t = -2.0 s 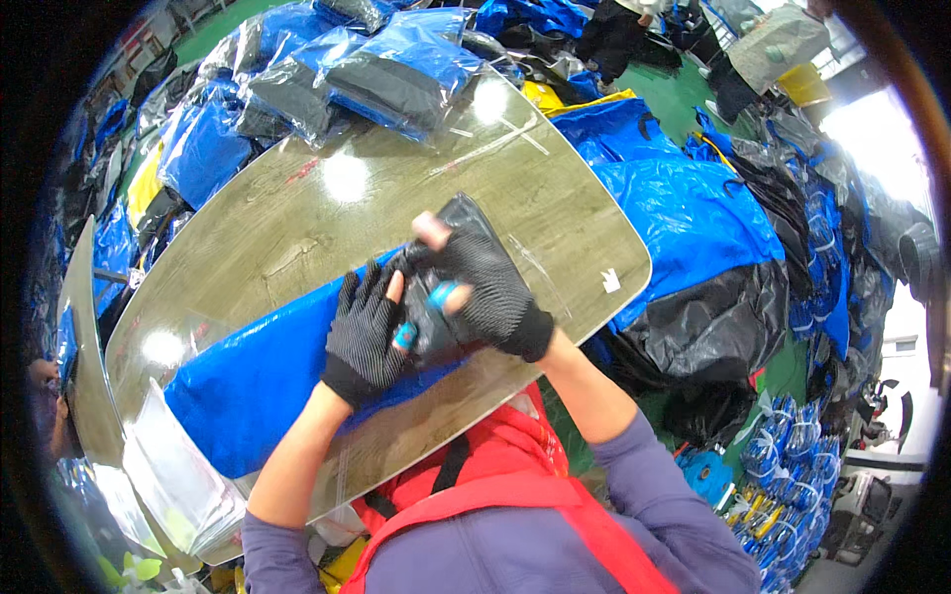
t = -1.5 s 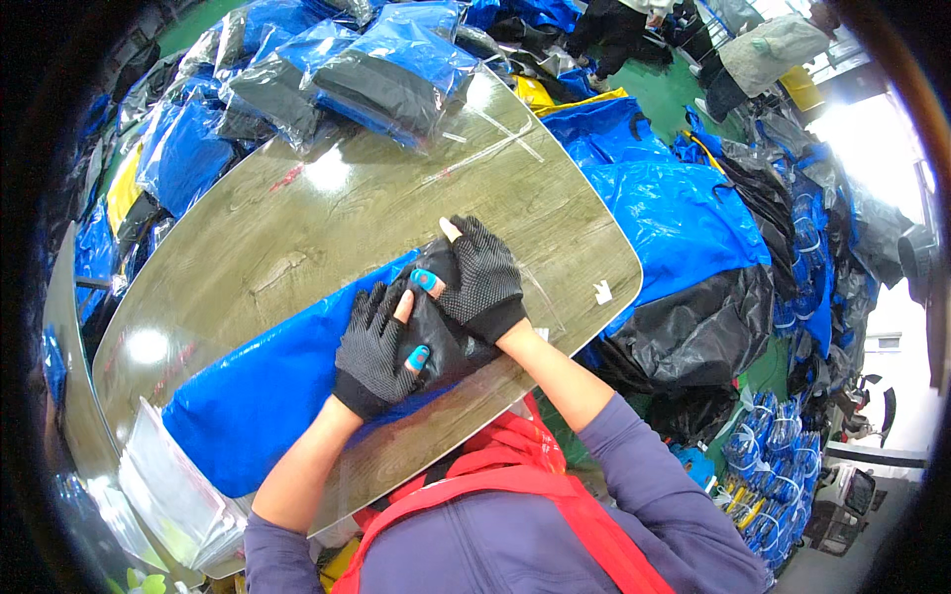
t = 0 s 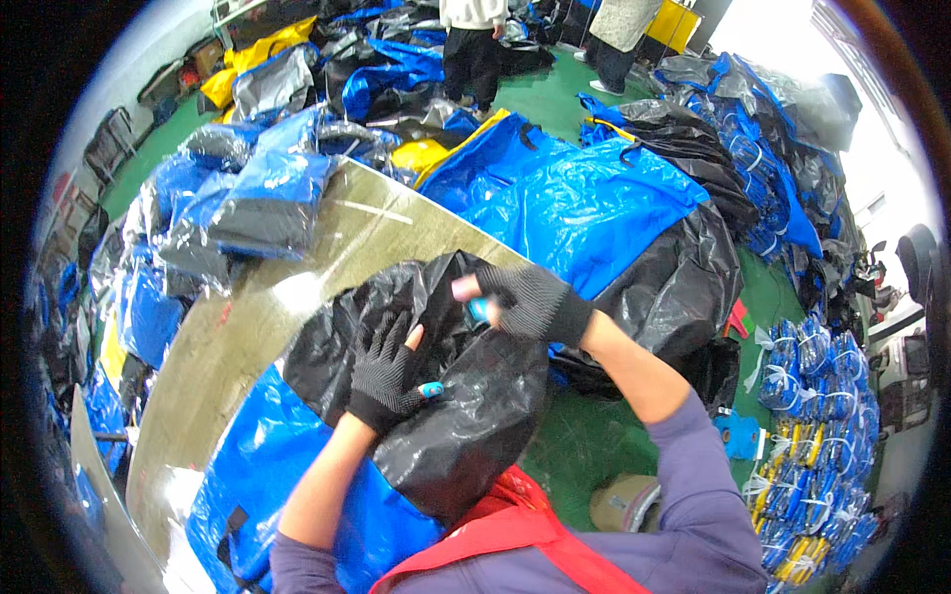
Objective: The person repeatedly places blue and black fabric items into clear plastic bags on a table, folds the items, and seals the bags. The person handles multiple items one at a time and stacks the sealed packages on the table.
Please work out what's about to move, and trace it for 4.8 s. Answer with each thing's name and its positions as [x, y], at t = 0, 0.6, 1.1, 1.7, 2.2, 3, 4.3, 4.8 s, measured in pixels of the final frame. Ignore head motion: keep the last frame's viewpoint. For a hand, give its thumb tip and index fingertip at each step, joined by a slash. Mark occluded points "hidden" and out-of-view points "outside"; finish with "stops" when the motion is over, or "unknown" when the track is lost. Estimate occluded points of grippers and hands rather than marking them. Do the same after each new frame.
blue and black fabric bag: [371, 431] [381, 370] [358, 431] [351, 425] [342, 430] [342, 433] [357, 410] [358, 409]
left hand: [444, 390]/[419, 325] [421, 362]/[404, 329] [437, 369]/[428, 331] [369, 322]/[368, 311] [385, 349]/[387, 324] [390, 346]/[381, 337] [411, 362]/[412, 334] [401, 338]/[374, 300]
right hand: [488, 309]/[469, 295] [445, 294]/[456, 294] [429, 266]/[453, 230] [394, 277]/[390, 264] [400, 328]/[398, 312] [395, 328]/[371, 311] [419, 307]/[409, 292] [418, 319]/[405, 298]

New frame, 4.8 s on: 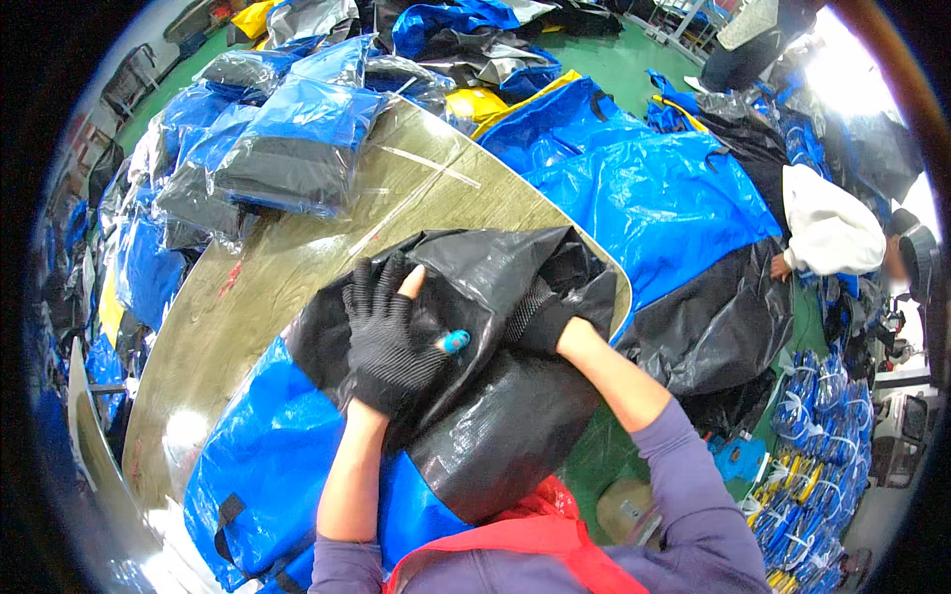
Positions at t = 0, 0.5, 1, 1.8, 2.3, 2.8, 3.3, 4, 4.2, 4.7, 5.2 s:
blue and black fabric bag: [394, 416] [400, 430] [387, 448] [317, 440] [329, 438] [355, 433] [310, 469] [353, 430] [351, 431] [373, 423] [305, 496]
left hand: [457, 337]/[425, 284] [467, 355]/[446, 272] [476, 406]/[486, 344] [209, 579]/[213, 548] [220, 532]/[233, 536] [335, 445]/[295, 389] [213, 494]/[174, 492] [257, 429]/[235, 389] [411, 403]/[360, 349] [478, 390]/[402, 318] [446, 485]/[437, 441]
right hand: [476, 311]/[462, 281] [472, 304]/[470, 243] [532, 445]/[516, 425] [408, 271]/[439, 253] [437, 253]/[461, 241] [418, 294]/[446, 269] [389, 372]/[351, 334] [372, 329]/[397, 302] [418, 319]/[392, 283] [553, 330]/[560, 300] [370, 447]/[342, 386]

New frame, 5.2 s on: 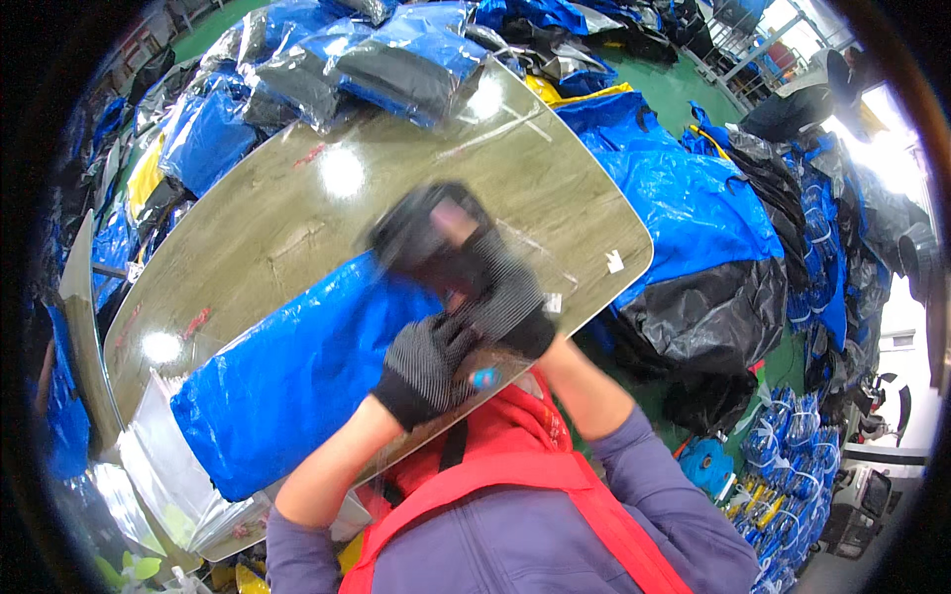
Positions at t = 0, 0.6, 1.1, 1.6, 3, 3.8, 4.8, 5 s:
blue and black fabric bag: [342, 349] [404, 302] [407, 307] [317, 369] [336, 392] [341, 349] [419, 259] [412, 267]
left hand: [478, 371]/[479, 329] [502, 341]/[518, 308] [515, 343]/[526, 307] [375, 308]/[367, 266] [255, 499]/[252, 497] [192, 425]/[195, 397] [471, 227]/[466, 173] [456, 219]/[449, 167]
right hand: [445, 289]/[443, 223] [596, 194]/[573, 184] [594, 195]/[571, 193] [400, 363]/[378, 305] [322, 397]/[285, 367] [347, 352]/[319, 321] [408, 385]/[383, 348] [436, 239]/[474, 176]

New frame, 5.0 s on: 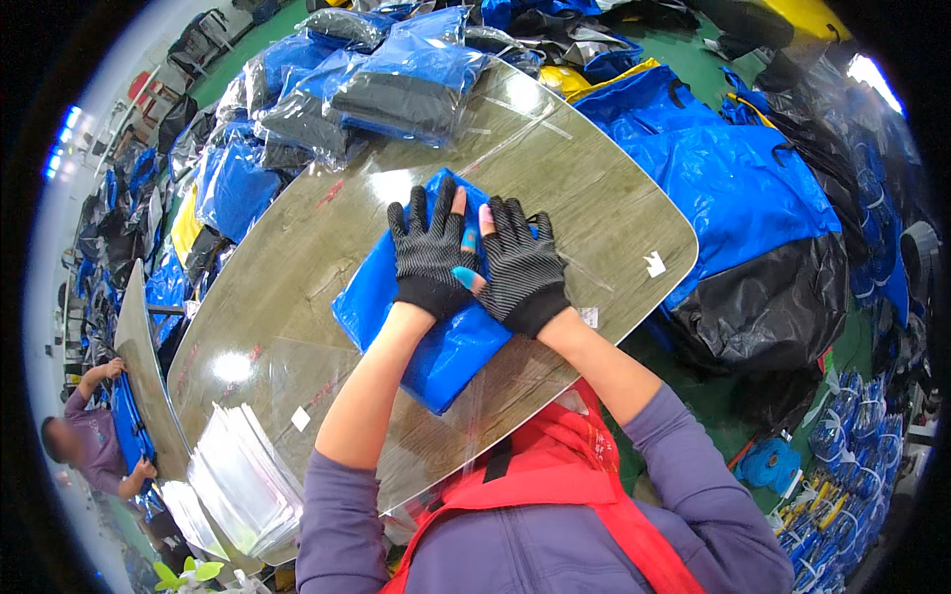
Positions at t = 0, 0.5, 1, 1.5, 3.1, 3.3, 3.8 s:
blue and black fabric bag: [438, 297] [435, 296] [536, 281] [566, 325] [462, 390] [427, 431] [424, 439]
clear plastic bag: [334, 423] [334, 423] [334, 423] [334, 423] [326, 340] [307, 352] [321, 353]
left hand: [480, 240]/[464, 188] [351, 306]/[352, 298] [551, 355]/[516, 278] [511, 301]/[493, 242] [392, 347]/[389, 339] [382, 372]/[376, 360] [377, 414]/[356, 390]
right hand: [455, 268]/[485, 197] [502, 325]/[484, 241] [632, 286]/[603, 260] [616, 349]/[614, 303] [537, 377]/[525, 340] [491, 343]/[487, 332] [411, 316]/[417, 323]

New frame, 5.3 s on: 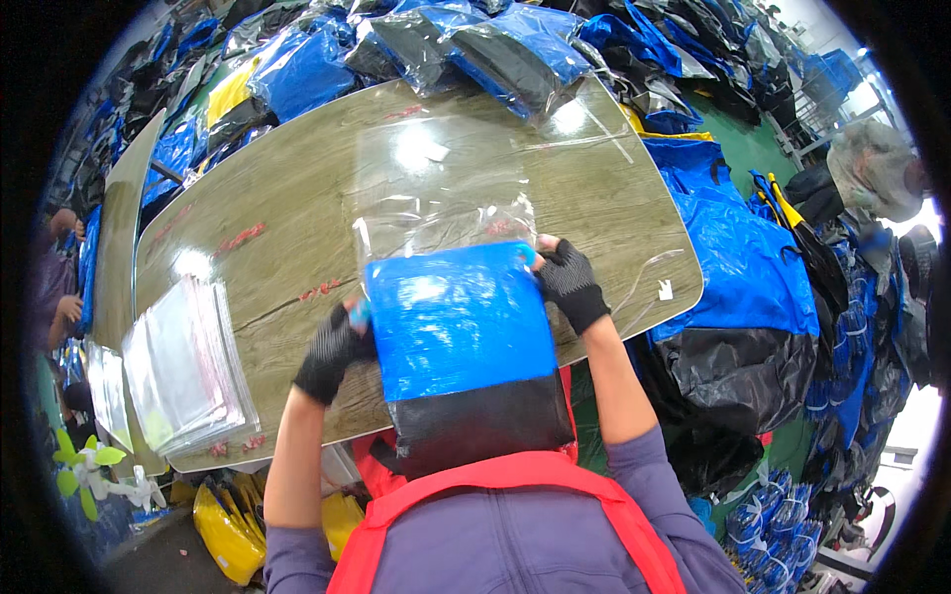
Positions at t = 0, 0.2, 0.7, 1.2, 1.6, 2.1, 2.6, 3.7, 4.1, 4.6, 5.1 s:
blue and black fabric bag: [464, 353] [451, 350] [478, 348] [473, 350] [472, 358] [473, 354] [459, 365] [470, 361] [464, 299] [460, 333] [473, 364]
clear plastic bag: [443, 215] [429, 232] [474, 229] [465, 253] [474, 294] [473, 305] [465, 300] [471, 354] [462, 306] [457, 342] [471, 371]
left hand: [380, 323]/[382, 303] [391, 317]/[384, 288] [381, 342]/[376, 313] [387, 294]/[388, 285] [408, 436]/[408, 399] [435, 428]/[425, 368] [394, 349]/[405, 320] [398, 352]/[409, 332] [399, 362]/[398, 312] [380, 261]/[362, 219] [435, 305]/[419, 271]
right hand: [528, 258]/[530, 258] [503, 286]/[501, 279] [537, 395]/[531, 364] [539, 325]/[543, 303] [516, 432]/[531, 370] [529, 379]/[534, 330] [529, 383]/[529, 339] [528, 356]/[520, 326] [562, 284]/[512, 278] [524, 284]/[540, 224] [488, 324]/[518, 223]

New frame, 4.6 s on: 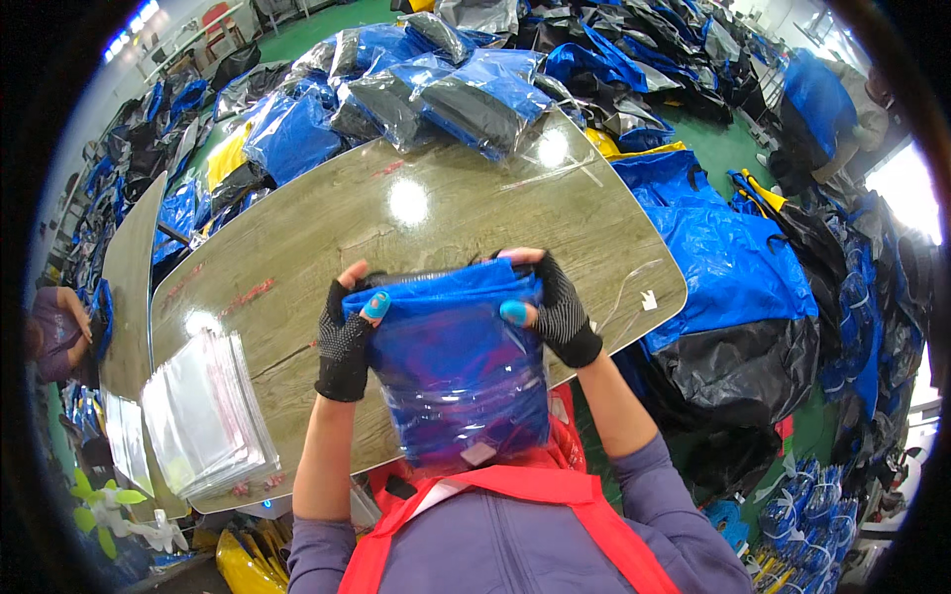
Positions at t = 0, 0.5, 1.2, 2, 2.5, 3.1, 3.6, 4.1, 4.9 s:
blue and black fabric bag: [453, 361] [468, 388] [476, 385] [469, 365] [500, 316] [440, 376] [450, 377] [453, 382] [447, 372]
clear plastic bag: [453, 371] [467, 394] [481, 392] [472, 365] [497, 308] [435, 355] [445, 359] stops
left hand: [377, 304]/[359, 269] [428, 337]/[412, 310] [427, 330]/[426, 304] [372, 298]/[367, 295] [423, 140]/[431, 139] [370, 292]/[372, 290] [355, 283]/[365, 286] [352, 272]/[368, 265] [324, 280]/[345, 278]
right hand: [503, 310]/[512, 255] [476, 349]/[491, 258] [491, 320]/[486, 279] [525, 278]/[522, 265] [487, 144]/[478, 146] [501, 255]/[477, 255] [473, 226]/[476, 228] [372, 271]/[367, 262] [466, 215]/[456, 225]

